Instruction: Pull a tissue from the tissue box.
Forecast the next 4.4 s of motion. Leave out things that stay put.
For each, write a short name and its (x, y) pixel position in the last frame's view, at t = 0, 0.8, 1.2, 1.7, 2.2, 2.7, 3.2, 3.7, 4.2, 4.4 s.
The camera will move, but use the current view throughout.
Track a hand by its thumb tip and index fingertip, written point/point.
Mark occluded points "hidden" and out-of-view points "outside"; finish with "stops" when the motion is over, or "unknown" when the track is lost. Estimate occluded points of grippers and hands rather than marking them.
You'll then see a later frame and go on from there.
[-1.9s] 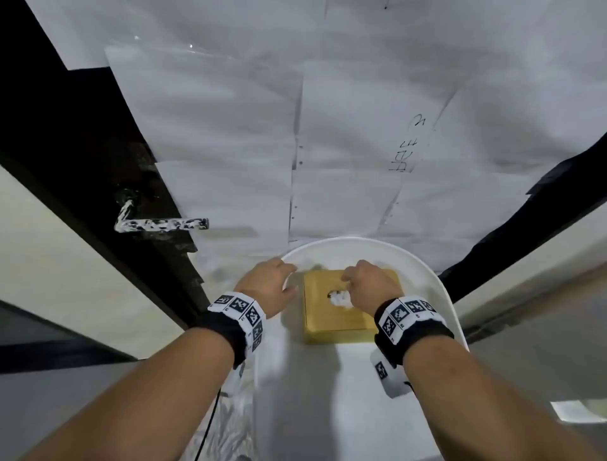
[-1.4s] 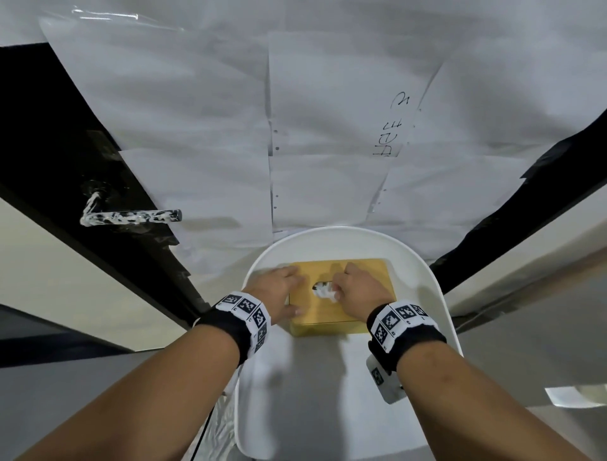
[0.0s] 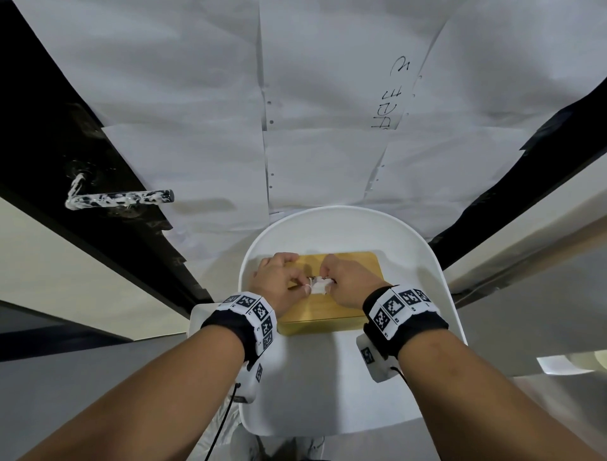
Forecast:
white tissue: (321, 285) (321, 284) (324, 285) (322, 283) (326, 280) (327, 279) (330, 273) (334, 271) (323, 261) (310, 258)
left hand: (310, 290)/(309, 291) (321, 286)/(312, 285) (317, 285)/(316, 283) (324, 289)/(316, 289) (320, 290)/(317, 290) (319, 290)/(316, 291) (317, 289)/(314, 290) (320, 290)/(316, 297) (322, 283)/(312, 275) (306, 262)/(292, 266)
right hand: (332, 285)/(324, 277) (328, 274)/(326, 277) (330, 271)/(326, 273) (326, 279)/(324, 278) (336, 272)/(331, 267) (336, 276)/(328, 270) (346, 253)/(336, 248) (350, 256)/(341, 253) (336, 237)/(331, 234) (326, 250)/(321, 243)

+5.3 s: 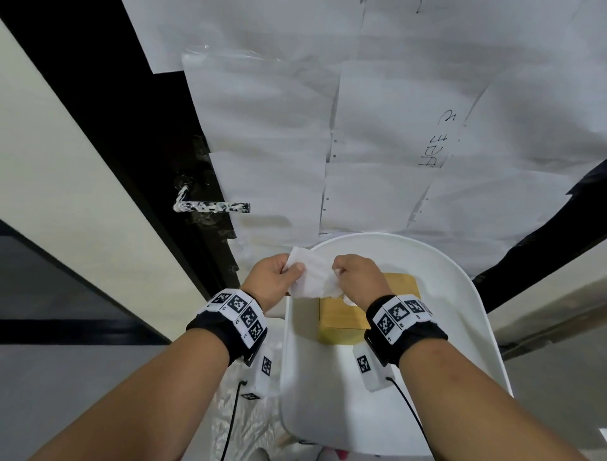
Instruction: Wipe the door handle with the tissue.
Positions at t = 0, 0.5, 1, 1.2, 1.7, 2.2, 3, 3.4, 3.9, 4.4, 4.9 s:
white tissue: (312, 273) (228, 267) (178, 253) (179, 244) (207, 210) (222, 212) (239, 215) (234, 214) (222, 214) stops
left hand: (303, 264)/(306, 266) (215, 248)/(210, 269) (165, 231)/(170, 246) (161, 230)/(161, 239) (153, 207)/(144, 196) (136, 205)/(123, 174) (144, 210)/(123, 174) (144, 211)/(123, 175) (144, 211)/(123, 174) (142, 211)/(123, 174) (122, 190)/(94, 152)
right hand: (350, 278)/(336, 282) (260, 285)/(243, 273) (187, 262)/(195, 260) (189, 237)/(201, 248) (218, 183)/(229, 204) (227, 209)/(229, 207) (259, 215)/(250, 217) (255, 217)/(245, 217) (246, 218)/(230, 218) (247, 219)/(232, 219) (243, 216)/(232, 216)

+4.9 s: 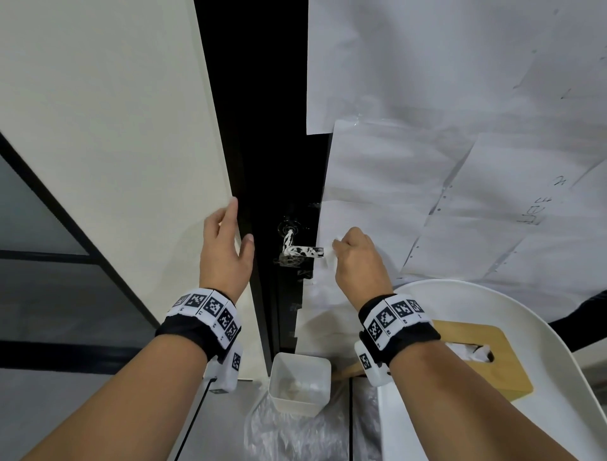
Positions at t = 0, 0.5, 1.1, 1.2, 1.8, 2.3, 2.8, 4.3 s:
left hand: (247, 235)/(231, 199) (248, 236)/(237, 197) (249, 240)/(236, 197) (249, 240)/(236, 198) (251, 218)/(231, 187) (254, 215)/(234, 194) stops

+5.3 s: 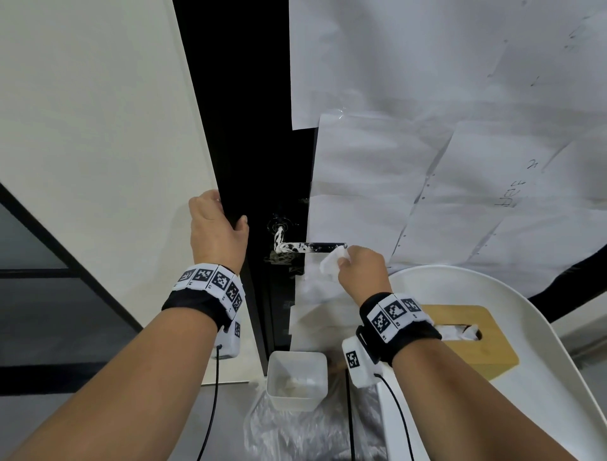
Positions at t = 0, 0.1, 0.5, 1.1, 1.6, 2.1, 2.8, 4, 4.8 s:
white tissue: (333, 260) (330, 257) (331, 255) (330, 252) (341, 254) (332, 253) (325, 251) (306, 255) (324, 273)
right hand: (346, 260)/(346, 268) (343, 252)/(343, 244) (350, 258)/(338, 253) (346, 254)/(339, 249) (359, 259)/(348, 254) (352, 256)/(339, 249) (341, 252)/(326, 243) (324, 257)/(302, 250) (324, 272)/(320, 271)

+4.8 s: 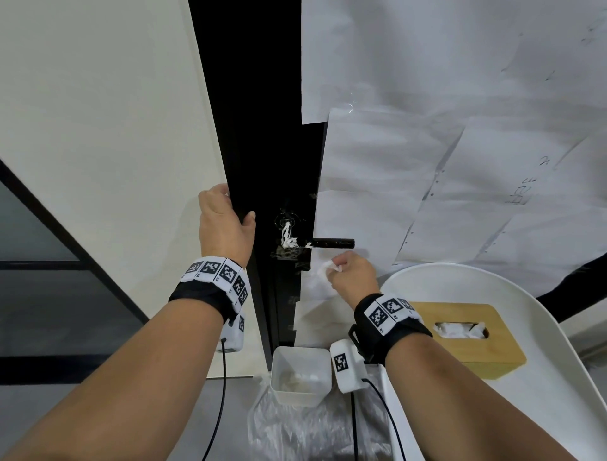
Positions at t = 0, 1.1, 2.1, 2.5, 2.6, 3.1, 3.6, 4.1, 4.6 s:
white tissue: (331, 269) (300, 264) (315, 253) (305, 276) (307, 270) (311, 253) (301, 253) (299, 251) (308, 242)
left hand: (251, 215)/(229, 192) (250, 214)/(230, 191) (251, 214)/(230, 192) (251, 215)/(230, 192) (251, 215)/(230, 192) (250, 214)/(227, 189) (291, 255)/(290, 245) (288, 251)/(285, 255) (282, 250)/(278, 259)
right hand: (331, 268)/(327, 266) (311, 264)/(308, 260) (331, 254)/(318, 243) (320, 273)/(303, 272) (322, 269)/(307, 267) (326, 250)/(318, 246) (315, 250)/(307, 244) (309, 253)/(308, 242) (323, 239)/(320, 239)

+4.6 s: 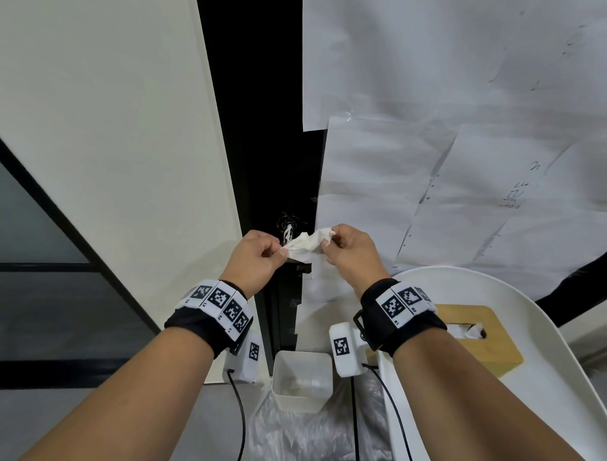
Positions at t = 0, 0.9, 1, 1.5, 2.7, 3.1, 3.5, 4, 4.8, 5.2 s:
white tissue: (308, 242) (305, 250) (306, 250) (309, 252) (303, 255) (295, 249) (292, 251) (304, 240) (318, 241) (324, 244)
left hand: (284, 250)/(280, 259) (281, 242)/(274, 254) (283, 248)/(277, 248) (304, 250)/(298, 254) (288, 242)/(285, 247) (289, 230)/(284, 243) (292, 238)/(289, 239) (282, 231)/(280, 227) (257, 214)/(236, 210) (256, 214)/(237, 211)
right hand: (323, 240)/(320, 240) (330, 232)/(322, 237) (330, 230)/(322, 234) (324, 225)/(327, 221) (321, 240)/(317, 249) (333, 233)/(324, 212) (304, 248)/(299, 222) (324, 232)/(319, 237) (337, 252)/(328, 245) (344, 248)/(332, 243)

